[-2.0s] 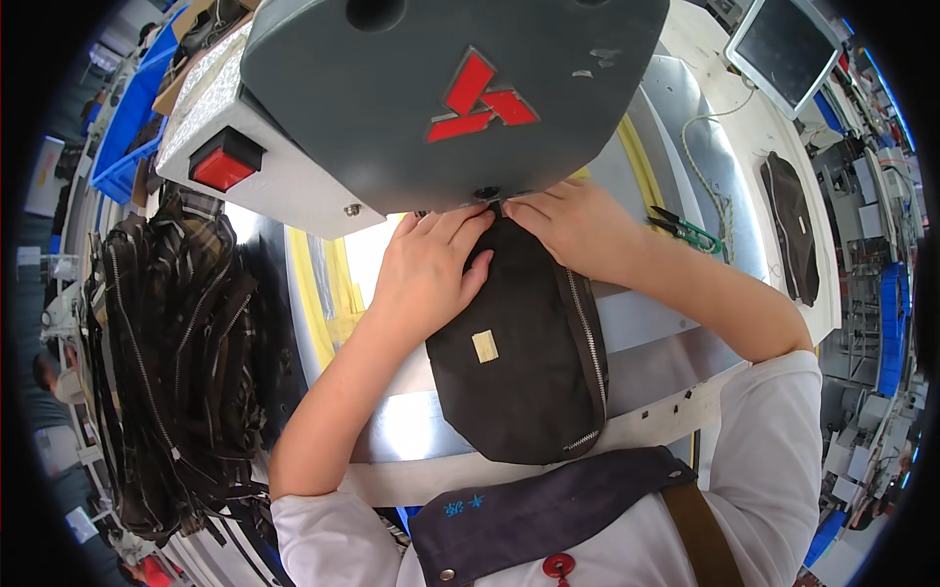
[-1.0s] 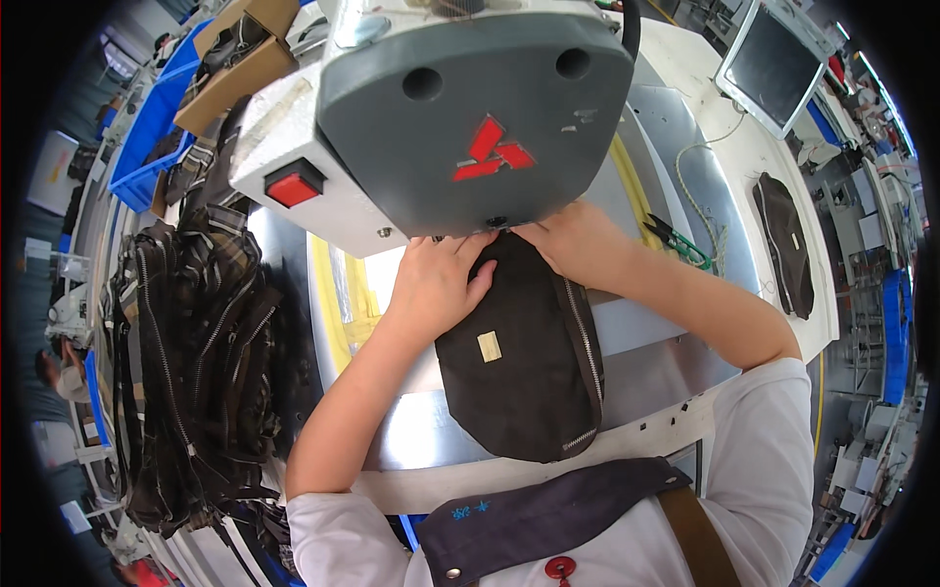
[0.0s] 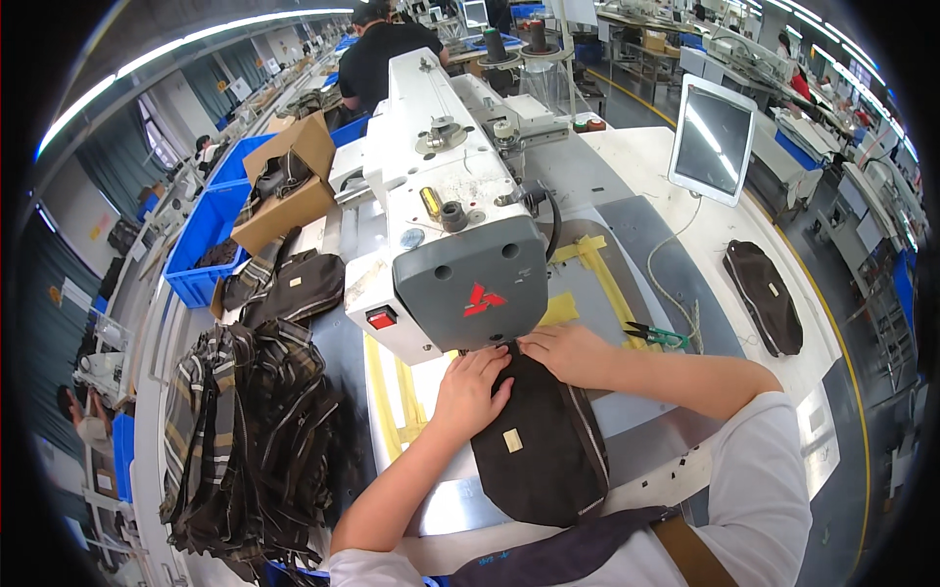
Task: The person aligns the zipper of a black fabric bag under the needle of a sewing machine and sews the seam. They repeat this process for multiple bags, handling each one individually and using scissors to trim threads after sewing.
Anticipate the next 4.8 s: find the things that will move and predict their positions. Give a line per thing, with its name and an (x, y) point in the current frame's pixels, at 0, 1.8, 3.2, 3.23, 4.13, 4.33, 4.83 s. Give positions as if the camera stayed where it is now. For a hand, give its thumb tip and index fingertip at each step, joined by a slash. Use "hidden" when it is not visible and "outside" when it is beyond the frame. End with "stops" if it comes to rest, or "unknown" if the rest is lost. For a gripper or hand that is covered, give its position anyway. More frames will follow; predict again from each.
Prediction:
black zippered fabric bag: (539, 437) (532, 496) (531, 497) (531, 497) (589, 460) (579, 476) (562, 450)
green thread snips: (656, 336) (656, 336) (545, 388) (544, 387) (633, 322) stops
left hand: (509, 383)/(508, 360) (524, 438)/(524, 421) (528, 443)/(531, 426) (528, 444)/(531, 426) (530, 462)/(531, 458) (557, 448)/(548, 423) (495, 446)/(487, 438)
right hand: (543, 360)/(525, 343) (573, 434)/(571, 414) (542, 400)/(553, 383) (538, 400)/(550, 384) (575, 398)/(568, 389) (548, 437)/(540, 423) (556, 378)/(555, 362)

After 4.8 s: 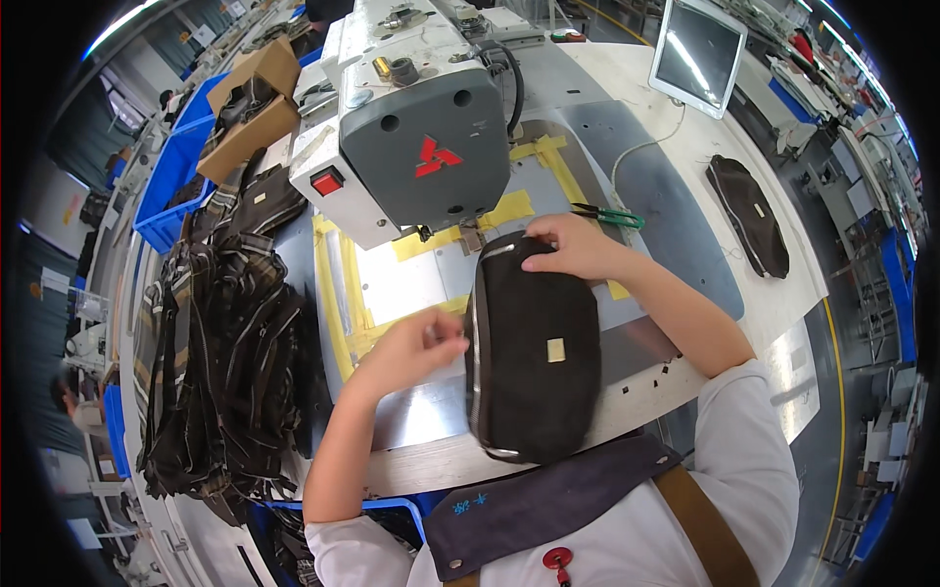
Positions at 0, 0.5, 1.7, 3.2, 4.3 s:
black zippered fabric bag: (535, 349) (540, 360) (541, 360) (541, 367) (532, 359)
left hand: (463, 343)/(454, 337) (479, 288)/(468, 279) (473, 281)/(471, 279) (473, 292)/(469, 287) (468, 283)/(462, 278)
right hand: (526, 270)/(525, 254) (495, 271)/(496, 268) (490, 274)/(488, 269) (496, 286)/(490, 281) (501, 288)/(497, 284)

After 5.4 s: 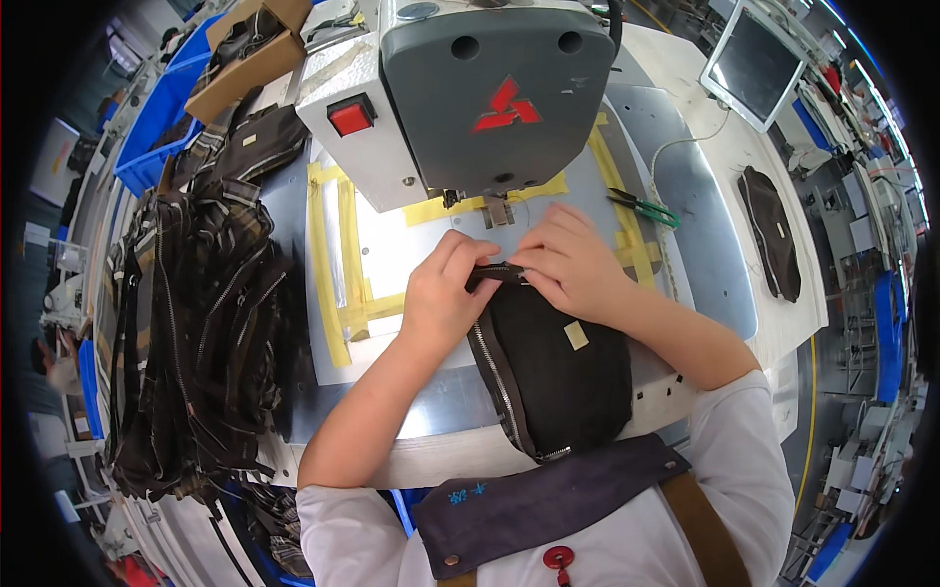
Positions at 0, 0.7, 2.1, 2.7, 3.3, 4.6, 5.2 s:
left hand: (493, 276)/(493, 260) (489, 281)/(498, 269) (500, 275)/(493, 266) (505, 276)/(495, 269) (496, 283)/(503, 268) (507, 284)/(495, 280) (503, 278)/(496, 276)
right hand: (525, 273)/(520, 262) (528, 281)/(521, 279) (520, 271)/(518, 262) (512, 267)/(518, 258) (534, 294)/(527, 287) (512, 262)/(514, 260) (513, 257)/(509, 259)

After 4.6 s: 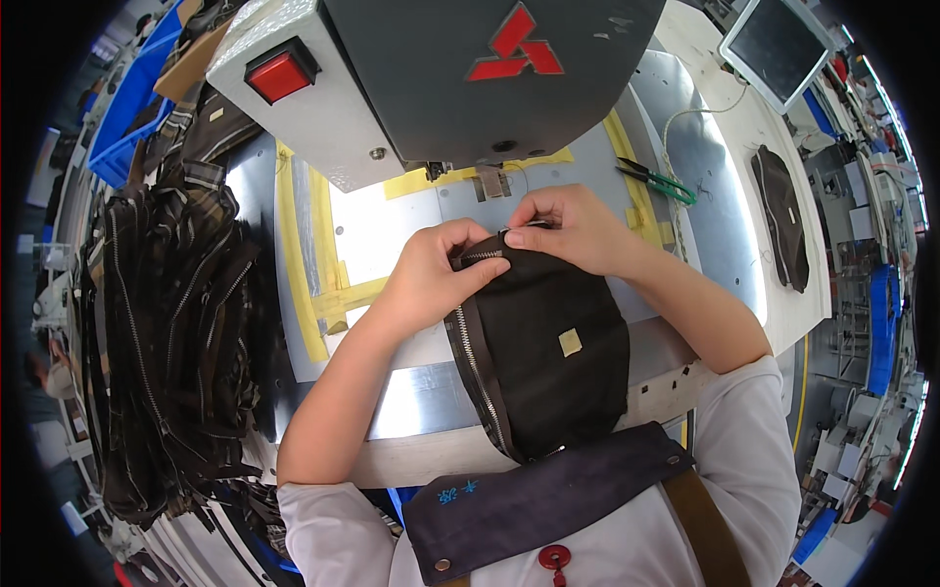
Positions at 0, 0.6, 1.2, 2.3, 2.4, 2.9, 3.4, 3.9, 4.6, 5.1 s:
black zippered fabric bag: (539, 346) (532, 349) (538, 339) (536, 313) (534, 314) (537, 319) (545, 312) stops
left hand: (502, 265)/(488, 260) (497, 259)/(489, 256) (478, 225)/(474, 222) (464, 208)/(484, 193) (463, 210)/(481, 193) (456, 218)/(484, 194) (501, 228)/(501, 194) (497, 226)/(500, 191) (480, 239)/(485, 199) (484, 238)/(487, 200)
right hand: (508, 240)/(509, 237) (510, 236)/(505, 236) (509, 216)/(515, 215) (498, 178)/(502, 172) (500, 180)/(504, 174) (500, 179)/(506, 178) (504, 173)/(512, 165) (524, 187)/(522, 180) (524, 206)/(515, 186) (528, 204)/(516, 186)

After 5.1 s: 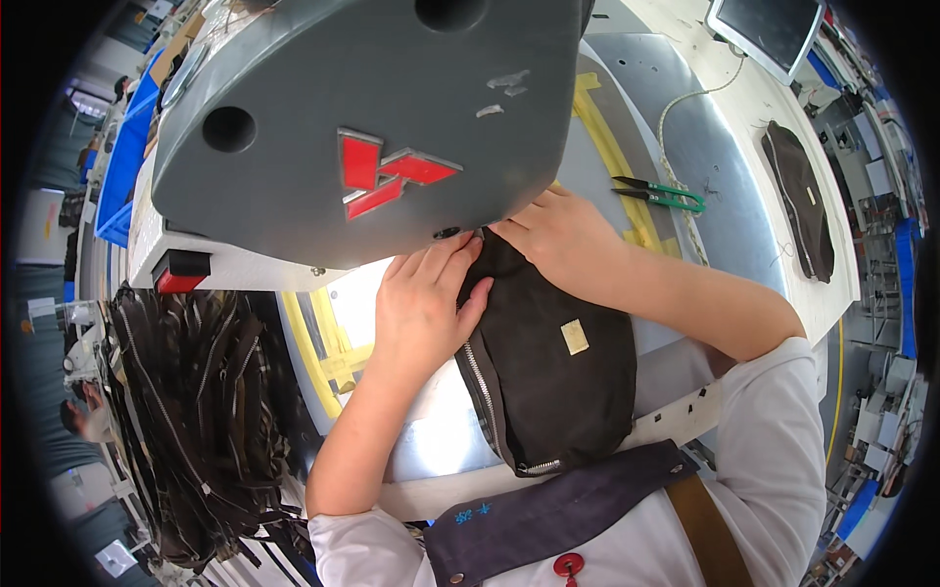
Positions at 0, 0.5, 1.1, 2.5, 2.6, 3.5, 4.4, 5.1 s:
black zippered fabric bag: (549, 355) (548, 350) (546, 345) (548, 352) (549, 354) (545, 346) (550, 420) (553, 423)
green thread snips: (660, 194) (660, 194) (660, 194) (660, 194) (660, 194) (660, 194) (660, 194) (542, 280)
left hand: (478, 283)/(474, 245) (477, 278)/(472, 237) (473, 273)/(466, 233) (476, 283)/(480, 250) (477, 284)/(481, 251) (476, 271)/(478, 240) (513, 361)/(506, 340) (512, 360)/(521, 341)
right hand: (518, 241)/(504, 223) (517, 233)/(500, 214) (514, 222)/(497, 203) (520, 239)/(500, 216) (521, 240)/(501, 216) (521, 228)/(500, 207) (595, 282)/(584, 260) (544, 291)/(552, 274)

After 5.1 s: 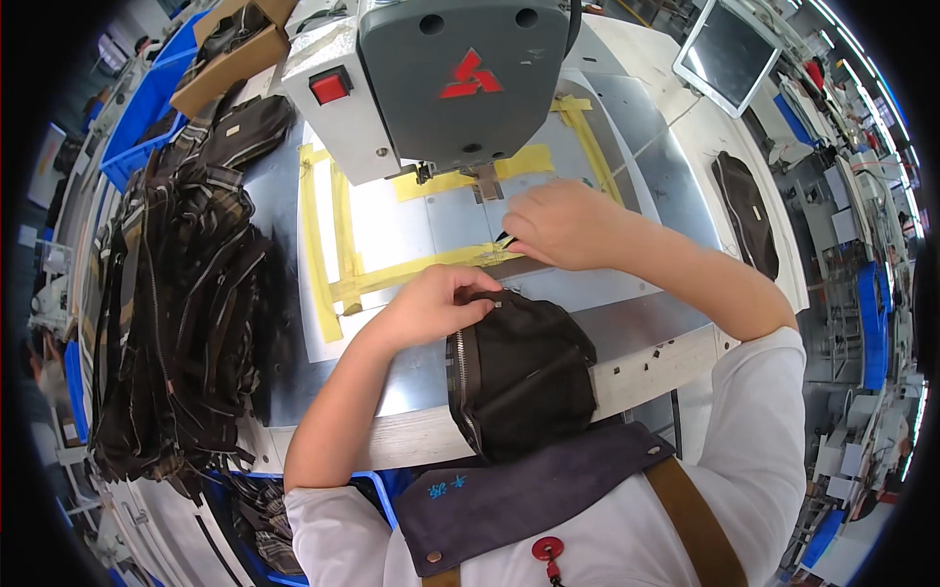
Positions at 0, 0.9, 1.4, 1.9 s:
black zippered fabric bag: (520, 373) (519, 378) (542, 386) (565, 376)
green thread snips: (520, 232) (564, 214) stops
left hand: (488, 308)/(495, 296) (494, 314)/(496, 299) (499, 323)/(503, 313) (544, 332)/(560, 332)
right hand: (520, 245)/(527, 232) (535, 298)/(532, 284) (558, 333)/(562, 311) (596, 347)/(600, 298)

